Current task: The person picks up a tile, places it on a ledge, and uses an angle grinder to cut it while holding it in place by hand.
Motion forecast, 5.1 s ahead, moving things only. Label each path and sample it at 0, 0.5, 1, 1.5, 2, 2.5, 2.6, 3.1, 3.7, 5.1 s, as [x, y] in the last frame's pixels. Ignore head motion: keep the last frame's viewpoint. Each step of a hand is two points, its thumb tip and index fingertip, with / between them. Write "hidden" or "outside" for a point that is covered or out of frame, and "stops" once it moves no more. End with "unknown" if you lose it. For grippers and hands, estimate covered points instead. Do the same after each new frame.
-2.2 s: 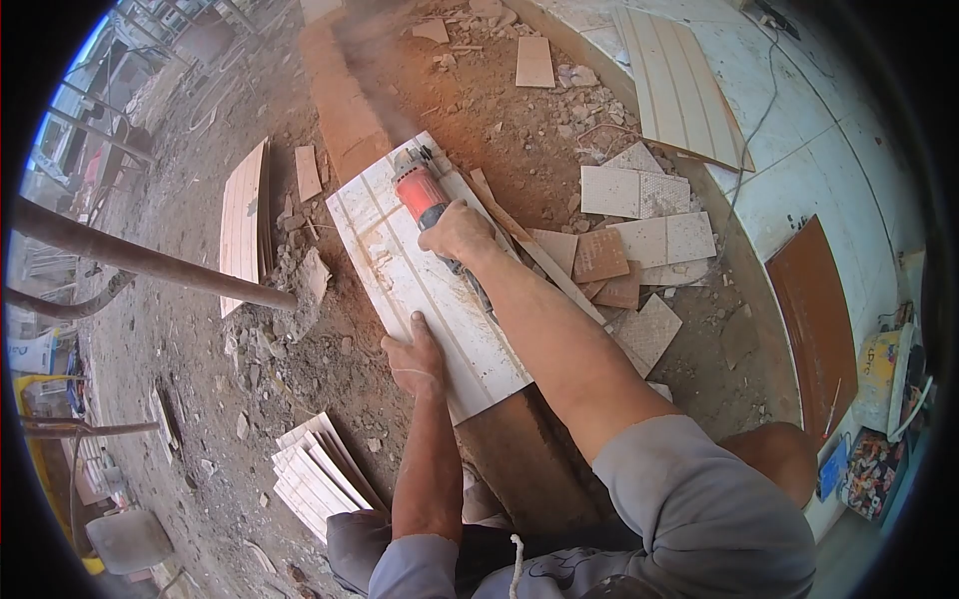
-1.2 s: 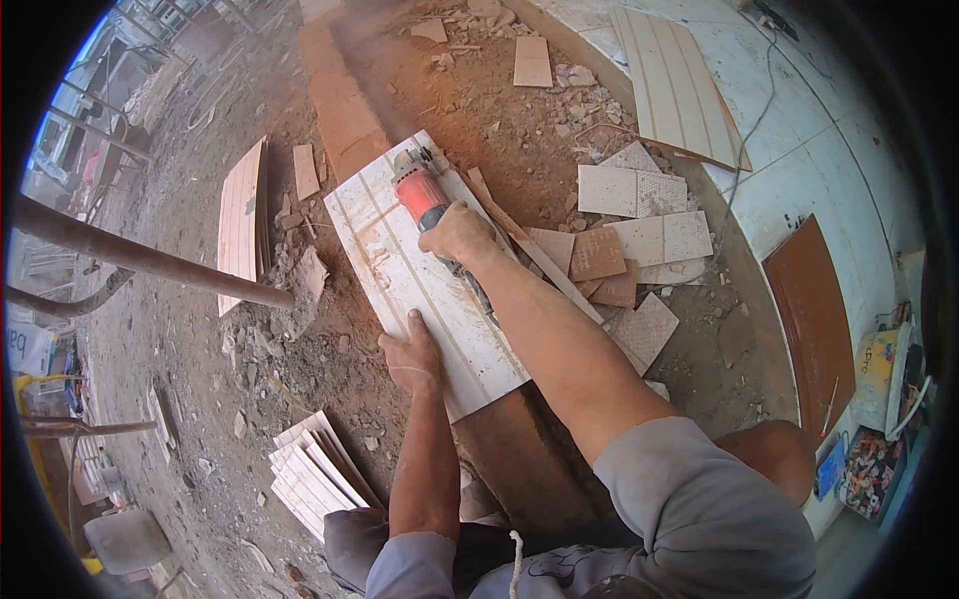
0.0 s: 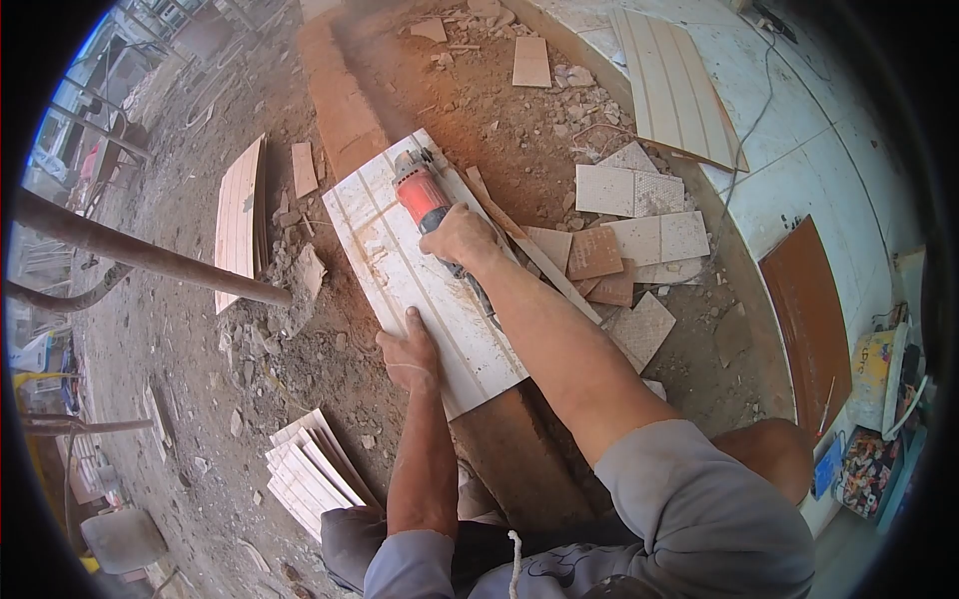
red and black angle grinder: [421, 196] [424, 198] [425, 199] [426, 202] [427, 205] [430, 209] [430, 209] [432, 212] [434, 215] [437, 219]

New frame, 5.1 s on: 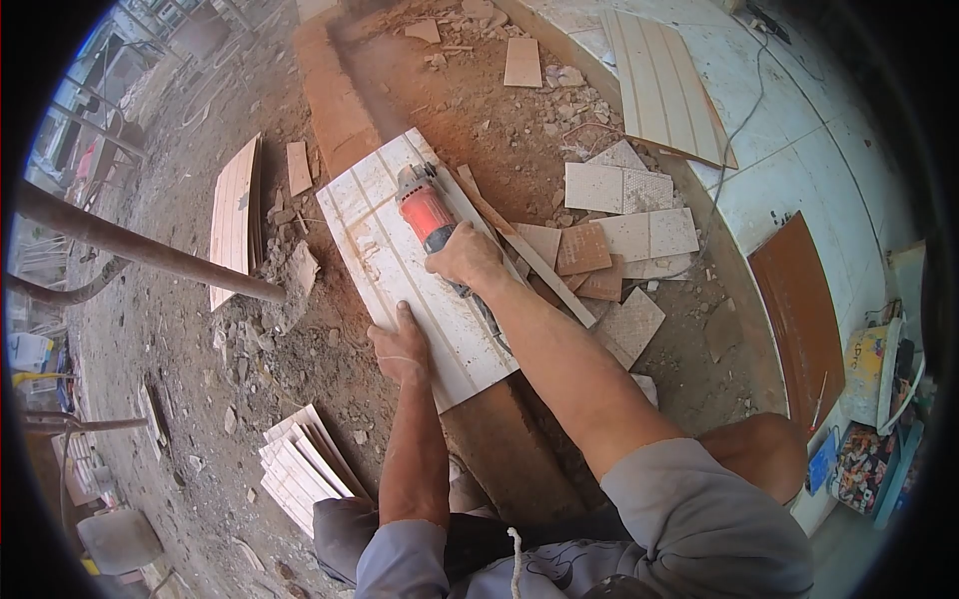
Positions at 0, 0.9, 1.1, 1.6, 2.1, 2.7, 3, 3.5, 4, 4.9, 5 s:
red and black angle grinder: [427, 214] [428, 217] [429, 217] [429, 220] [431, 223] [433, 224] [433, 224] [434, 225] [436, 229] stops
right hand: [436, 266]/[467, 236] [440, 270]/[468, 239] [443, 270]/[469, 239] [446, 272]/[470, 241] [445, 275]/[474, 244] [446, 276]/[474, 247] [451, 277]/[474, 247] [448, 277]/[475, 248] [450, 281]/[477, 249] stops

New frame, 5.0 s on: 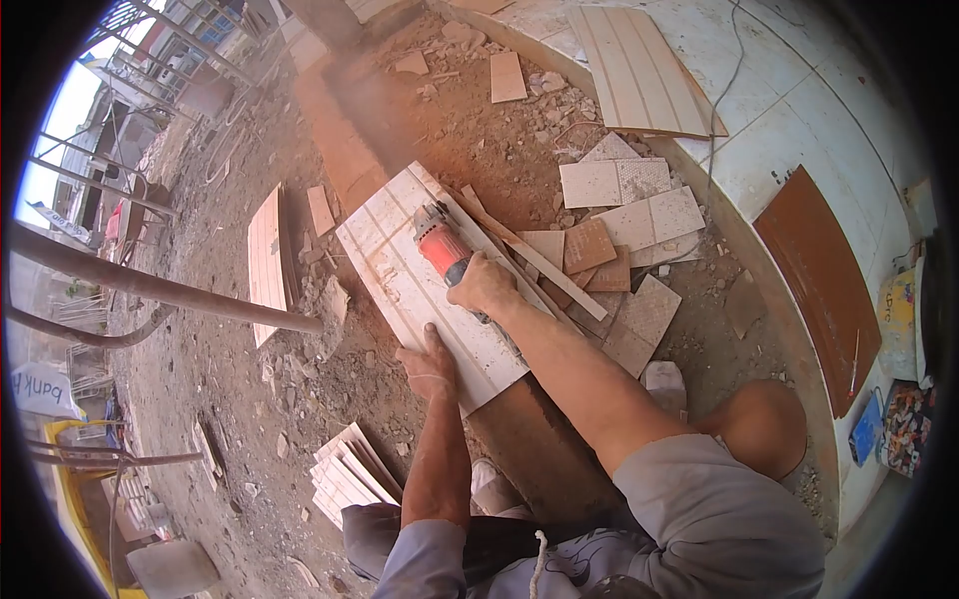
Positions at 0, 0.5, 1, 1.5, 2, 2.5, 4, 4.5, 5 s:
left hand: [432, 325]/[408, 352] [446, 352]/[430, 376] stops

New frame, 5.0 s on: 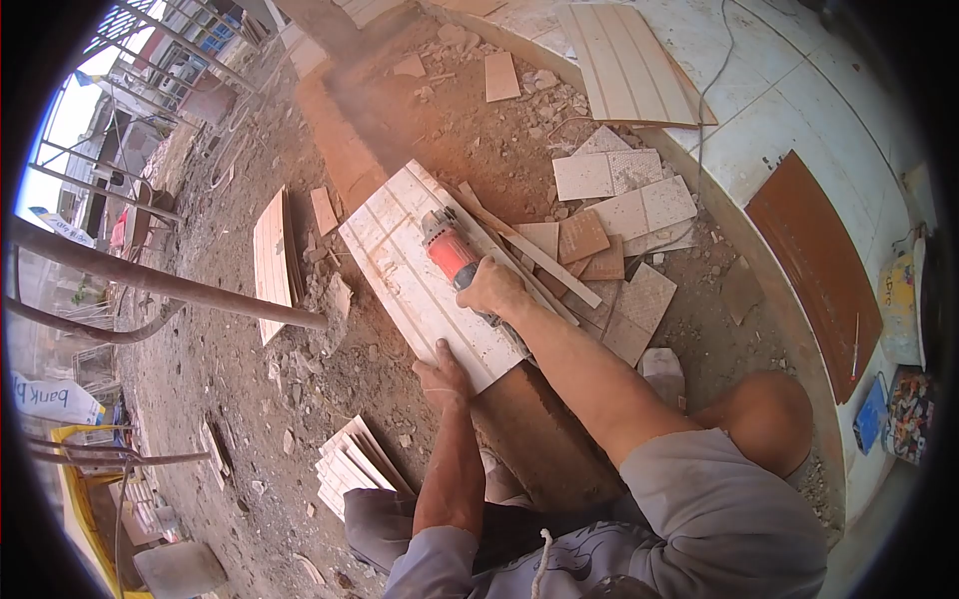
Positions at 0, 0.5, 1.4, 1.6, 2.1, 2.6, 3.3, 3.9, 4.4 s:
red and black angle grinder: [451, 255] [453, 258] [457, 261] [457, 262] [458, 263] [460, 266] [462, 269] stops

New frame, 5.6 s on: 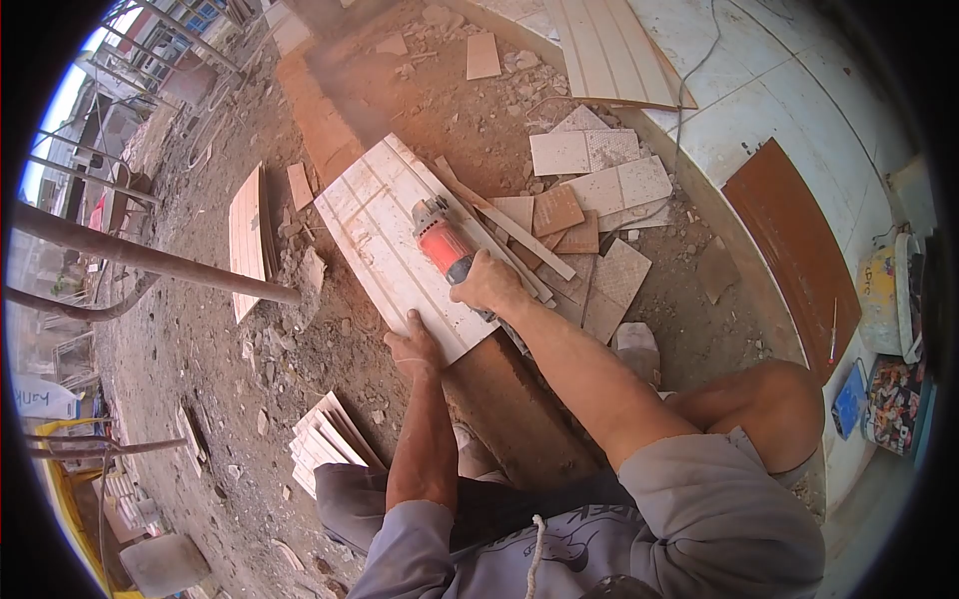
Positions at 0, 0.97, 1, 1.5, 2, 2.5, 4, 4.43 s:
red and black angle grinder: [445, 249] [449, 251] [449, 251] [451, 255] [453, 257] [456, 259] [461, 267] [462, 268]
right hand: [461, 295]/[487, 263] [470, 298]/[490, 267] [470, 298]/[490, 267] [474, 299]/[493, 270] [475, 303]/[495, 273] [477, 306]/[497, 276] [481, 315]/[502, 284] [482, 317]/[504, 287]

